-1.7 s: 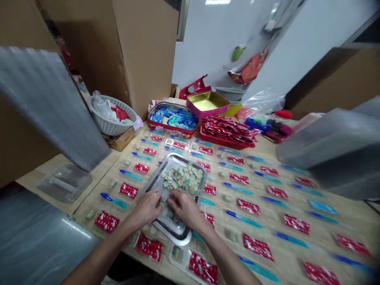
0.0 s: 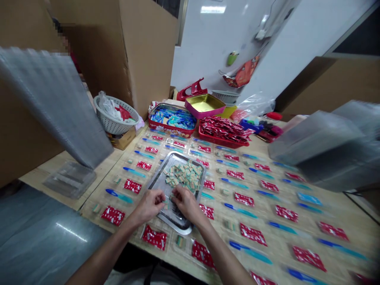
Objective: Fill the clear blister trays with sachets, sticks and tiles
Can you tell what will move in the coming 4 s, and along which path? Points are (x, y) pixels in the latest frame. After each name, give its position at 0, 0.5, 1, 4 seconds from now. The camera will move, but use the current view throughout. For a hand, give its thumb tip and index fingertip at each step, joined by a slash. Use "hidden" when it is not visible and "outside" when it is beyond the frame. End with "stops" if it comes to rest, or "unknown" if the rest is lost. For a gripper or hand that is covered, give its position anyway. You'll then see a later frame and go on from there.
small stack of green-and-tan tiles: (163, 199) (176, 195) (177, 194) (260, 173)
left hand: (163, 204)/(165, 203) (169, 198)/(175, 196) (172, 197)/(176, 194) (177, 196)/(173, 194)
right hand: (176, 198)/(173, 196) (184, 201)/(176, 197) (183, 200)/(177, 196) (264, 178)/(256, 170)

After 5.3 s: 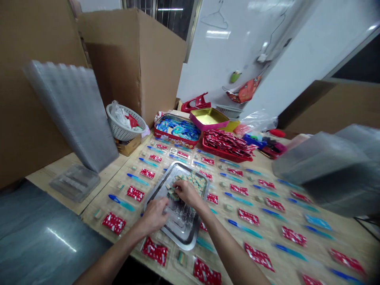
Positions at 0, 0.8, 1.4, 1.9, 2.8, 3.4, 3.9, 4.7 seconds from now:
small stack of green-and-tan tiles: hidden (169, 199) (177, 199) (178, 216) stops
left hand: (167, 211)/(168, 208) (167, 200)/(171, 197) (174, 198)/(177, 198) (173, 220)/(176, 223) (171, 223)/(178, 224) (169, 220)/(174, 221) (170, 223)/(177, 222) (171, 224)/(178, 224)
right hand: (177, 190)/(172, 189) (184, 205)/(179, 198) (186, 218)/(180, 212) (183, 221)/(177, 212) (185, 217)/(178, 217) (182, 223)/(175, 219) (184, 217)/(178, 217) (184, 228)/(177, 216)

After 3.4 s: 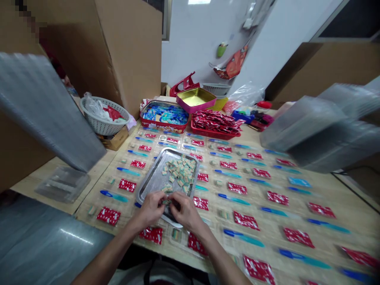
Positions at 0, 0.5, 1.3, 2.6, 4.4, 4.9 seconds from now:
small stack of green-and-tan tiles: (166, 201) (167, 202) (169, 202) (169, 199) (279, 190) (270, 194)
right hand: (173, 205)/(167, 203) (175, 199)/(170, 200) (176, 209)/(169, 199) (176, 207)/(167, 195) (274, 194)/(268, 192) (268, 196)/(260, 196)

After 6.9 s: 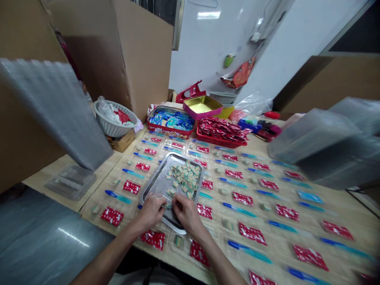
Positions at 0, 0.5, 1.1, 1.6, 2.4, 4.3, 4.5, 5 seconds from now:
small stack of green-and-tan tiles: (167, 204) (165, 207) (168, 205) (164, 203) (170, 203) (296, 253) (297, 253) (289, 250)
left hand: (162, 208)/(167, 209) (162, 208)/(166, 211) (161, 208)/(165, 209) (163, 207)/(165, 208) (165, 209)/(172, 204) (170, 205)/(165, 194) (171, 207)/(166, 196) (163, 200)/(165, 196)
right hand: (177, 207)/(173, 207) (180, 202)/(176, 204) (175, 209)/(170, 208) (180, 203)/(179, 202) (176, 211)/(171, 207) (296, 253)/(289, 256) (298, 253)/(288, 255) (273, 235)/(267, 231)

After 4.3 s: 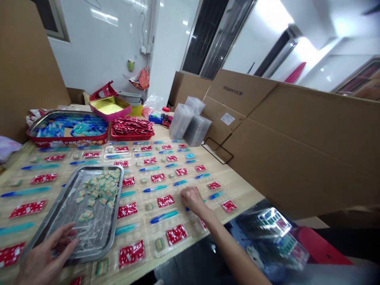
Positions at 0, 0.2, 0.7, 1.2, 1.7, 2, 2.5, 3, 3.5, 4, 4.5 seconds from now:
small stack of green-and-tan tiles: (183, 197) (184, 197) (179, 199) (173, 201) stops
small stack of green-and-tan tiles: hidden hidden hidden hidden (74, 219) (77, 222) (71, 229) (74, 231) (76, 232) (68, 236) (76, 232)
left hand: (77, 236)/(74, 225) (78, 238)/(74, 226) (66, 236)/(72, 228) (83, 217)/(81, 215) (73, 225)/(77, 219) (74, 229)/(77, 220) (70, 232)/(74, 228) (68, 241)/(76, 231) (70, 236)/(75, 233) (68, 240)/(73, 237) (67, 245)/(74, 233)
right hand: (185, 197)/(183, 201) (186, 196)/(183, 200) (172, 195)/(170, 194) (95, 201)/(92, 206) (91, 210)/(88, 213) (81, 221)/(80, 224) (92, 217)/(82, 217) (82, 233)/(74, 233) (82, 224)/(83, 227) (81, 218)/(84, 220) (89, 231)/(78, 236)

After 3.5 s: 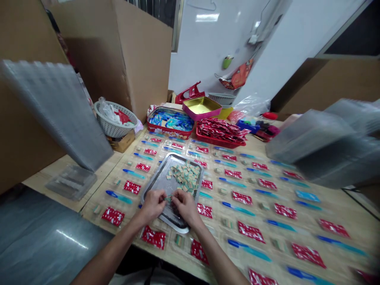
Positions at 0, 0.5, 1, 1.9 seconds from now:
right hand: (172, 197)/(172, 200) (173, 193)/(174, 195) (175, 206)/(168, 204) (173, 208)/(168, 203)

